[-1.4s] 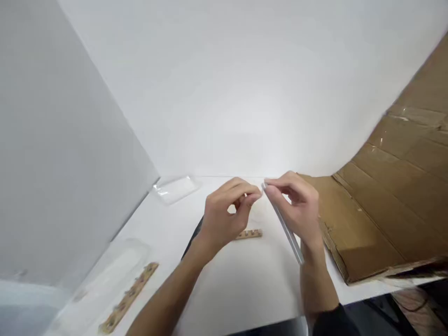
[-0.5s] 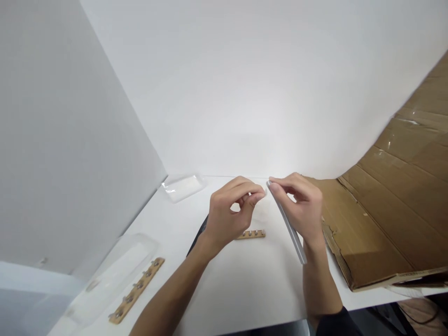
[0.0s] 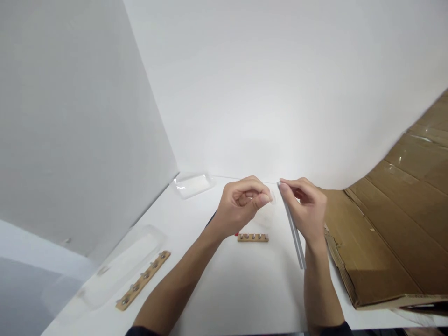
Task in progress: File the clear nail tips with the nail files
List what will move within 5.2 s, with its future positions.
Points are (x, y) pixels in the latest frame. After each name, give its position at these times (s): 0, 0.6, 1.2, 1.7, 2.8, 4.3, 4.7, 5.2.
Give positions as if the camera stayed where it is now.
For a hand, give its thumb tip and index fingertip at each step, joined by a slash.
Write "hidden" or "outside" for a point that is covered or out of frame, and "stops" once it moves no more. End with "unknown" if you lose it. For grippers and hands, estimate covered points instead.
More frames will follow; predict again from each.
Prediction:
grey nail buffer file: (292, 226) (287, 216) (285, 199) (282, 200) (290, 195) (285, 223) (285, 201) (292, 204)
clear nail tip: (271, 196) (264, 192) (270, 189) (268, 190) (271, 190) (269, 192) (268, 188) (263, 183)
left hand: (273, 196)/(268, 202) (267, 190)/(260, 201) (269, 188)/(269, 195) (267, 189)/(268, 196) (274, 190)/(268, 199) (273, 194)/(265, 203) (271, 185)/(266, 193) (267, 178)/(261, 189)
right hand: (283, 188)/(278, 187) (287, 193)/(285, 184) (282, 194)/(270, 173) (282, 194)/(272, 179) (288, 191)/(278, 178) (280, 197)/(277, 178) (276, 198)/(276, 174) (288, 205)/(275, 185)

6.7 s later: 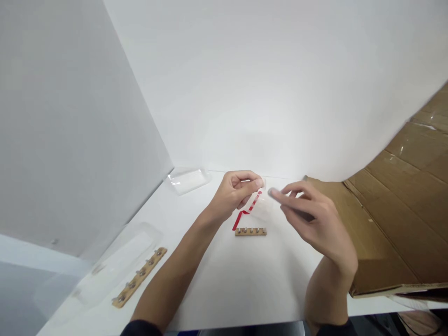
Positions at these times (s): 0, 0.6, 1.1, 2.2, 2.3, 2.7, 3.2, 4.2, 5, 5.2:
grey nail buffer file: (293, 206) (288, 203) (288, 208) (281, 207) (289, 189) (282, 192) (275, 190) (278, 205) (280, 199) (278, 199)
left hand: (268, 184)/(260, 192) (269, 184)/(261, 193) (269, 184)/(262, 192) (263, 187)/(255, 197) (264, 190)/(255, 199) (264, 190)/(256, 200) (261, 177)/(256, 188) (263, 186)/(267, 195) (267, 182)/(264, 193) (269, 184)/(262, 195)
right hand: (285, 204)/(265, 193) (285, 205)/(264, 195) (282, 209)/(261, 200) (278, 204)/(264, 192) (283, 194)/(272, 176) (279, 197)/(270, 179) (275, 192)/(268, 171) (274, 185)/(272, 167) (278, 189)/(281, 171) (277, 189)/(280, 171)

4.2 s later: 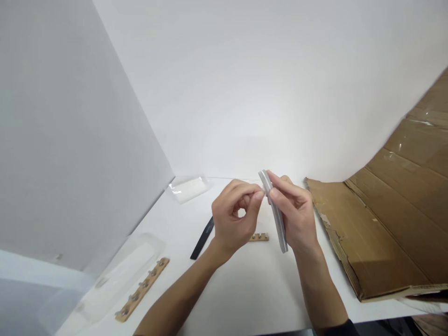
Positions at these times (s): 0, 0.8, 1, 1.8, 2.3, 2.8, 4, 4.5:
grey nail buffer file: (274, 210) (275, 204) (273, 204) (276, 190) (281, 190) (279, 191) (282, 197) (276, 208)
left hand: (260, 192)/(263, 201) (263, 188)/(261, 198) (264, 190)/(259, 201) (263, 189)/(257, 200) (264, 189)/(256, 203) (265, 191)/(258, 203) (261, 198)/(259, 211) (261, 195)/(260, 202)
right hand: (270, 190)/(266, 172) (273, 195)/(274, 177) (273, 195)/(273, 177) (273, 193)/(268, 178) (278, 193)/(270, 175) (275, 194)/(267, 176) (277, 197)/(272, 178) (272, 196)/(264, 180)

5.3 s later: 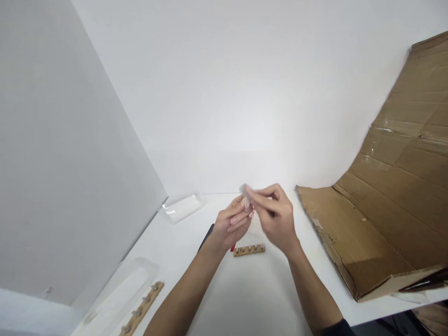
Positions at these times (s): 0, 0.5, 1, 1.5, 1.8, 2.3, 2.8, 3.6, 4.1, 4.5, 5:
grey nail buffer file: (259, 203) (282, 202) (284, 202) (277, 208) (275, 214) (279, 211) (279, 212) (267, 221) (266, 213) (274, 207) (274, 209)
clear nail tip: (246, 202) (234, 209) (229, 230) (256, 203) (256, 200) (263, 195) (263, 195) (257, 195) (255, 196) (256, 198) (259, 197)
left hand: (250, 203)/(242, 208) (235, 211)/(228, 217) (227, 235)/(230, 233) (258, 200)/(255, 206) (256, 201)/(255, 206) (236, 206)/(226, 209) (237, 201)/(229, 211) (256, 202)/(255, 192) (260, 201)/(254, 192) stops
right hand: (258, 202)/(245, 190) (282, 186)/(280, 169) (285, 189)/(285, 173) (276, 185)/(266, 179) (256, 197)/(256, 205) (263, 193)/(267, 201) (264, 192)/(267, 201) (258, 191)/(258, 201) (255, 192)/(259, 204) (263, 187)/(263, 198) (262, 191)/(264, 199)

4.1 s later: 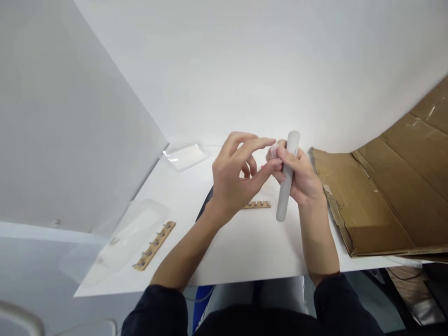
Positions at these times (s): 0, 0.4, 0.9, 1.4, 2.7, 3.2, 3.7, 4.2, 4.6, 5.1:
grey nail buffer file: (288, 175) (299, 169) (299, 171) (292, 172) (289, 163) (292, 162) (297, 163) (286, 164) (294, 164) (289, 165)
clear nail tip: (274, 151) (276, 154) (280, 153) (274, 148) (274, 155) (273, 152) (271, 150) (260, 146) (265, 148) (267, 149)
left hand: (279, 159)/(273, 145) (281, 162)/(276, 149) (280, 159)/(276, 149) (272, 149)/(271, 155) (265, 157)/(274, 161) (263, 157)/(274, 159) (264, 148)/(264, 156) (267, 145)/(256, 162) (270, 147)/(257, 168) (258, 152)/(268, 155)
right hand: (277, 145)/(278, 162) (288, 139)/(283, 154) (287, 145)/(284, 157) (281, 144)/(276, 153) (287, 154)/(276, 134) (288, 153)/(276, 132) (286, 155)/(283, 128) (284, 156)/(275, 127) (286, 155)/(282, 125) (284, 152)/(275, 129)

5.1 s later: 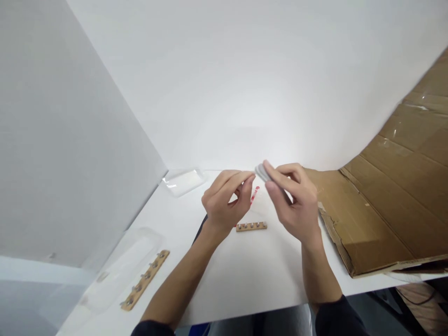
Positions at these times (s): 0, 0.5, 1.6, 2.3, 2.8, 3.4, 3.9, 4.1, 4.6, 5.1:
grey nail buffer file: (274, 186) (304, 173) (276, 227) (285, 229) stops
clear nail tip: (255, 174) (257, 192) (255, 222) stops
left hand: (248, 176)/(256, 179) (256, 190)/(255, 195) (257, 227)/(253, 233) (252, 222)/(254, 220) (254, 223)/(255, 222) stops
right hand: (270, 175)/(260, 158) (298, 172)/(293, 158) (258, 233)/(252, 224) (261, 223)/(258, 217) (260, 224)/(258, 217) (259, 223)/(257, 217) (260, 224)/(257, 214) (261, 224)/(257, 217) stops

